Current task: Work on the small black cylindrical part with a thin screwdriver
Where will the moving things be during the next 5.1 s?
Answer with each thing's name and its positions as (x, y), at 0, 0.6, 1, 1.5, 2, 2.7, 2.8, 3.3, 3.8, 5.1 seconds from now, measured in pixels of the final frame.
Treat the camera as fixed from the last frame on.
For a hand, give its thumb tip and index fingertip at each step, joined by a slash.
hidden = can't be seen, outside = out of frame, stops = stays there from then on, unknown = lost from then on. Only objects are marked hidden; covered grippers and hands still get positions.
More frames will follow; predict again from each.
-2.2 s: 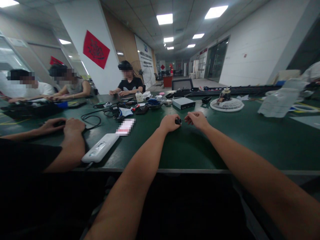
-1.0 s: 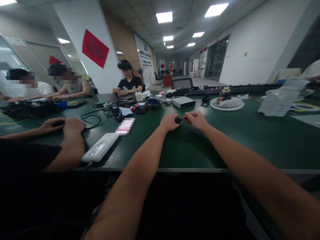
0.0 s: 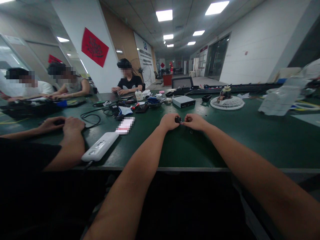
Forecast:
right hand: (182, 123)/(186, 123) (185, 129)/(186, 123) (185, 124)/(188, 119) (184, 122)/(187, 117) (183, 123)/(188, 119) (191, 103)/(186, 114) (190, 104)/(186, 115) (188, 106)/(186, 115) stops

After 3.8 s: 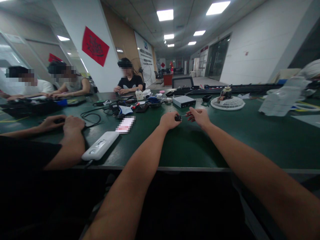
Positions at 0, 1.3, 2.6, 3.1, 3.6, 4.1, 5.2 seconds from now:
thin screwdriver: (190, 114) (191, 115) (191, 116) (190, 116) (197, 112) (192, 118) (193, 117)
right hand: (188, 106)/(187, 114) (189, 106)/(187, 115) (188, 110)/(187, 116) (187, 108)/(186, 116) (194, 102)/(191, 111) (187, 123)/(187, 120) (186, 117)/(189, 120)

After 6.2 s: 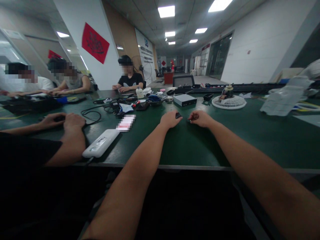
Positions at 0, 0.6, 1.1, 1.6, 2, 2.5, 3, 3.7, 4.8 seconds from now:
thin screwdriver: (194, 118) (194, 118) (194, 118) (194, 118) (197, 115) (193, 118) (193, 118) (192, 110) (190, 111)
small metal cap: (189, 121) (189, 121) (189, 121) (189, 121) (188, 120) (188, 120) (187, 120) (183, 118) (176, 114)
left hand: (182, 118)/(177, 115) (182, 118)/(177, 115) (182, 118)/(177, 115) (182, 118)/(177, 115) (182, 118)/(177, 115) (182, 119)/(177, 115) (176, 121)/(181, 115) (181, 121)/(181, 119) (180, 116)/(175, 115)
right hand: (191, 122)/(190, 119) (190, 122)/(191, 119) (190, 122)/(191, 119) (192, 122)/(191, 118) (193, 120)/(194, 116) (188, 121)/(190, 118) (187, 123)/(190, 117) (184, 118)/(189, 113) (191, 103)/(186, 111)

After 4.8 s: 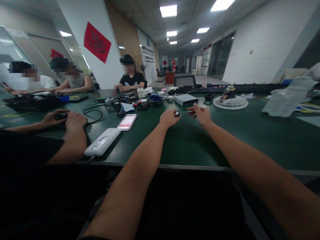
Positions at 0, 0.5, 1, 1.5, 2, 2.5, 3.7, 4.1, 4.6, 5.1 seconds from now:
right hand: (193, 103)/(187, 111) (192, 103)/(188, 113) (192, 103)/(189, 113) (191, 103)/(189, 114) (191, 104)/(189, 114) (191, 103)/(189, 114) (189, 104)/(187, 113) (188, 106)/(187, 114) (188, 106)/(187, 114) (186, 107)/(186, 116)

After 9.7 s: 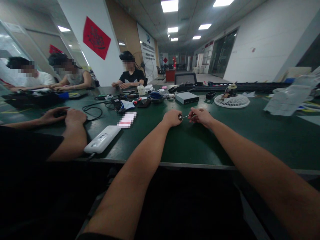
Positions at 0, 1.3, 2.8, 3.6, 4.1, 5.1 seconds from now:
small black cylindrical part: (181, 117) (181, 116) (180, 115) (179, 114) (180, 112) (178, 111)
small metal cap: (181, 118) (184, 116) (189, 122) stops
left hand: (181, 119)/(181, 118) (181, 119)/(182, 117) (179, 113)/(182, 116) (178, 116)/(179, 111) (185, 111)/(181, 111) (181, 112)/(179, 107)
right hand: (189, 106)/(189, 114) (185, 110)/(186, 117) (188, 110)/(191, 117) (188, 120)/(188, 120) (188, 121)/(189, 121) (189, 125)/(189, 121)

